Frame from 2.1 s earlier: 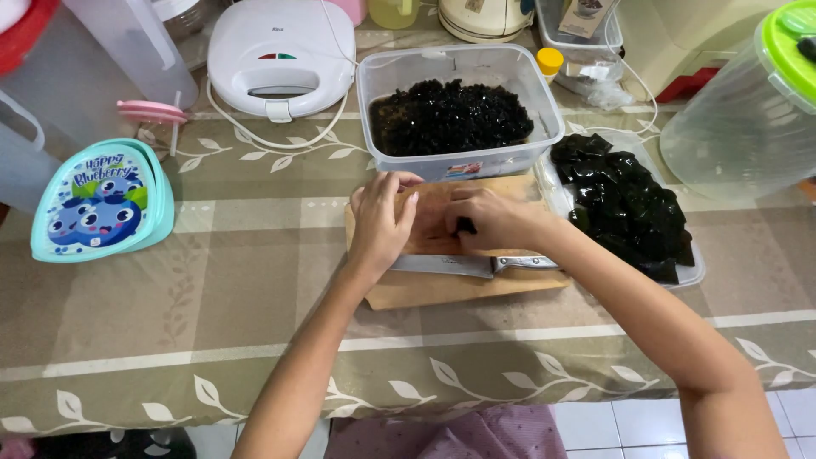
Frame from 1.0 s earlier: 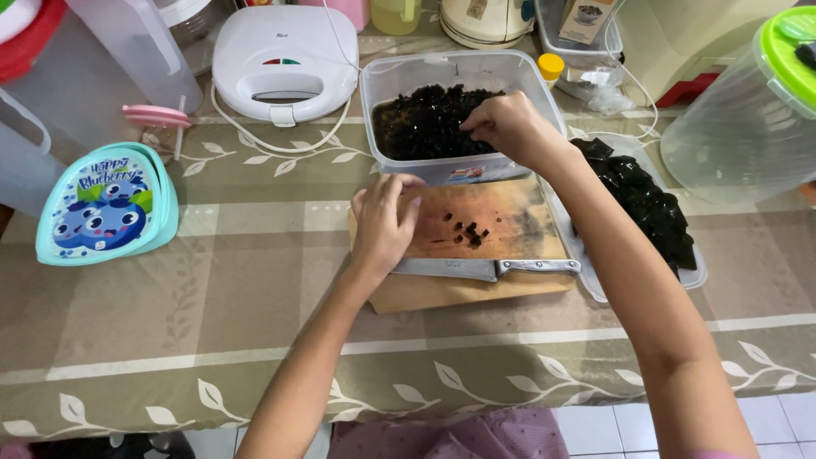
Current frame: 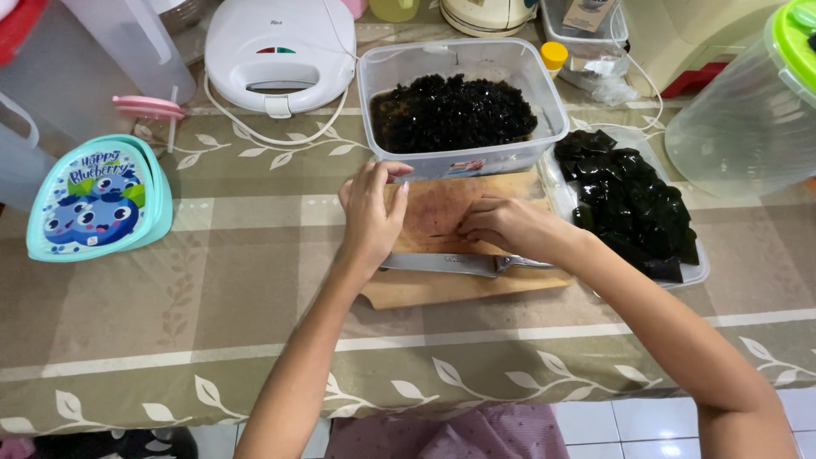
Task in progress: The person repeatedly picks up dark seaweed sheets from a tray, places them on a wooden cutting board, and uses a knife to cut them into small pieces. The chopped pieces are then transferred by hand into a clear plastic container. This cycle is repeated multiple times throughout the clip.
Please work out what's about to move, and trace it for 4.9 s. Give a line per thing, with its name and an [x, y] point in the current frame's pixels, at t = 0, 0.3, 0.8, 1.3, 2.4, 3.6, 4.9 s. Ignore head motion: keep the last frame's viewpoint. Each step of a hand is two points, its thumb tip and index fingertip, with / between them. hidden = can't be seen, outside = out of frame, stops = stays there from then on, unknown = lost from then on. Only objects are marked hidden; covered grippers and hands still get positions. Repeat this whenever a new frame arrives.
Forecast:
small bunch of chopped seaweed bits: [469, 235] [476, 230] [474, 206] hidden hidden hidden hidden
left hand: [405, 186]/[409, 171] [407, 189]/[411, 175] [435, 211]/[438, 191] [491, 246]/[490, 217] [472, 199]/[476, 192] [471, 243]/[478, 234] [446, 136]/[452, 122]
right hand: [471, 235]/[466, 237] [475, 240]/[467, 235] [468, 221]/[462, 218] [494, 98]/[479, 96] [550, 204]/[547, 198] [563, 208]/[558, 201] [620, 209]/[612, 198]

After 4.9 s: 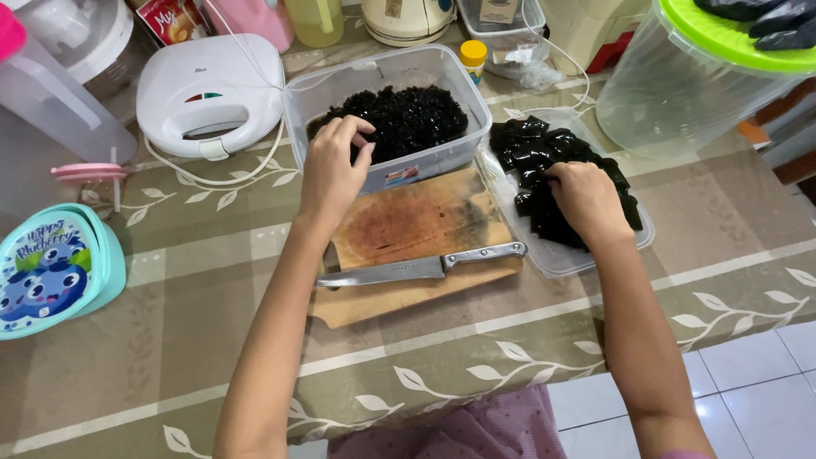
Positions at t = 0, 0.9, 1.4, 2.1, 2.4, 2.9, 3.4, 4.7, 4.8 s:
steel kitchen knife: [421, 268] [421, 268] [421, 268] [420, 263] [433, 210] [433, 212] [433, 214] [450, 204] [458, 203]
square dark seaweed sheet: [553, 182] [407, 236] stops
left hand: [371, 147]/[371, 134] [399, 237]/[397, 218] [377, 224]/[377, 212] [355, 196]/[351, 189] [399, 230]/[397, 228] [446, 278]/[432, 235] stops
right hand: [559, 185]/[550, 176] [420, 227]/[414, 218] [428, 242]/[424, 229] [443, 270]/[439, 251] [444, 209]/[442, 203] [446, 205]/[446, 201] [447, 206]/[446, 203] [462, 198]/[464, 199] [469, 195]/[472, 198]

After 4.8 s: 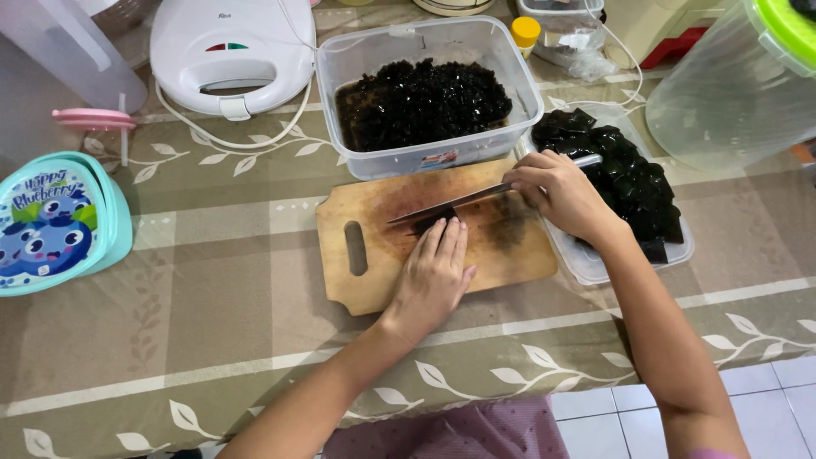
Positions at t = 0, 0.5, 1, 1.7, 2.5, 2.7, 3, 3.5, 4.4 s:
steel kitchen knife: [495, 190] [496, 186] [490, 194] [494, 188] [480, 203] [489, 198] [488, 197] [483, 206] [488, 207]
right hand: [510, 183]/[512, 186] [512, 180]/[511, 181] [507, 188]/[503, 188] [510, 182]/[511, 185] [497, 198]/[497, 199] [507, 192]/[504, 193] [503, 192]/[501, 193] [499, 200]/[499, 202] [506, 202]/[505, 206]

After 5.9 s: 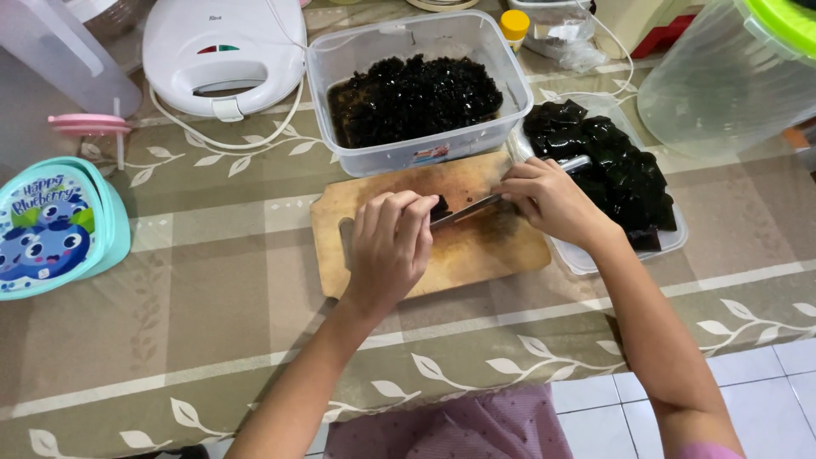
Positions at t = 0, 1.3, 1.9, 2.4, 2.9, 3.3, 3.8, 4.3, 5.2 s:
steel kitchen knife: [486, 201] [503, 272] [500, 279] [499, 275] [503, 294] [503, 283] [493, 279] [500, 299] [486, 275]
square dark seaweed sheet: [436, 209] [452, 201] [446, 201] [445, 204] [442, 205] [444, 206] [444, 203] stops
left hand: [424, 215]/[434, 201] [453, 216]/[450, 193] [448, 213]/[445, 199] [448, 213]/[445, 201] stops
right hand: [502, 195]/[501, 199] [508, 290]/[504, 270] [501, 293]/[497, 279] [498, 285]/[509, 295] [500, 309]/[504, 311] [507, 295]/[506, 298] [488, 286]/[497, 295] [499, 310]/[499, 302] [480, 283]/[486, 287]

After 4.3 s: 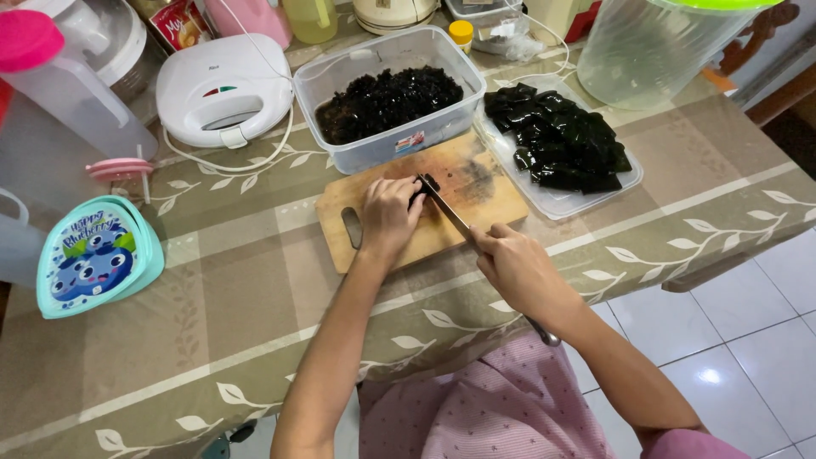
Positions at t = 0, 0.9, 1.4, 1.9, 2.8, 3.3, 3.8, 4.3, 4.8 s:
steel kitchen knife: [481, 250] [465, 233] [483, 250] [473, 243] [477, 249] [464, 237] [475, 254] [470, 250] [459, 238]
right hand: [481, 258]/[481, 254] [461, 239]/[468, 245] [484, 257]/[483, 256] [474, 251]/[478, 255] [480, 256]/[480, 259] [470, 248]/[471, 255] [478, 260]/[478, 262] [472, 255]/[475, 261] [464, 248]/[466, 256]

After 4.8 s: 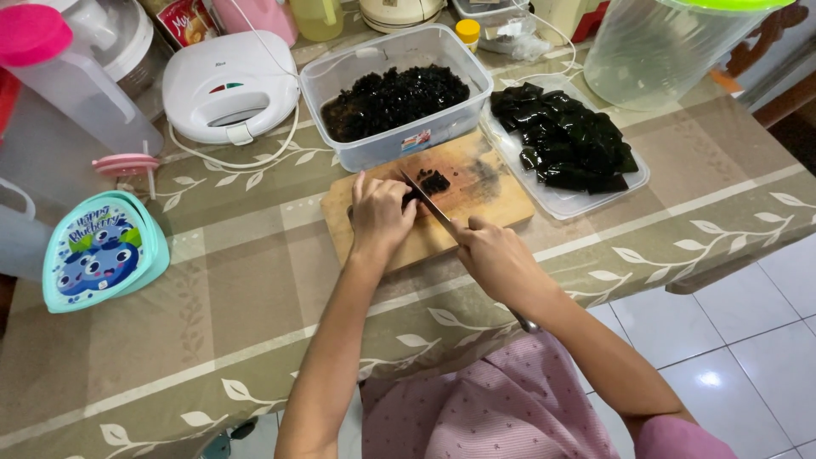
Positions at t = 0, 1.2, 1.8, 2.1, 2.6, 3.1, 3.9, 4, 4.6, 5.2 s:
steel kitchen knife: [460, 240] [461, 239] [469, 248] [469, 250] [473, 248] [470, 249] [469, 244] [471, 243] [470, 237] [477, 238]
right hand: [464, 250]/[467, 257] [464, 249]/[468, 255] [472, 257]/[474, 258] [471, 258]/[472, 261] [475, 255]/[477, 260] [472, 255]/[475, 259] [473, 251]/[475, 255] [474, 249]/[478, 253] [470, 243]/[478, 248] [481, 247]/[483, 252]

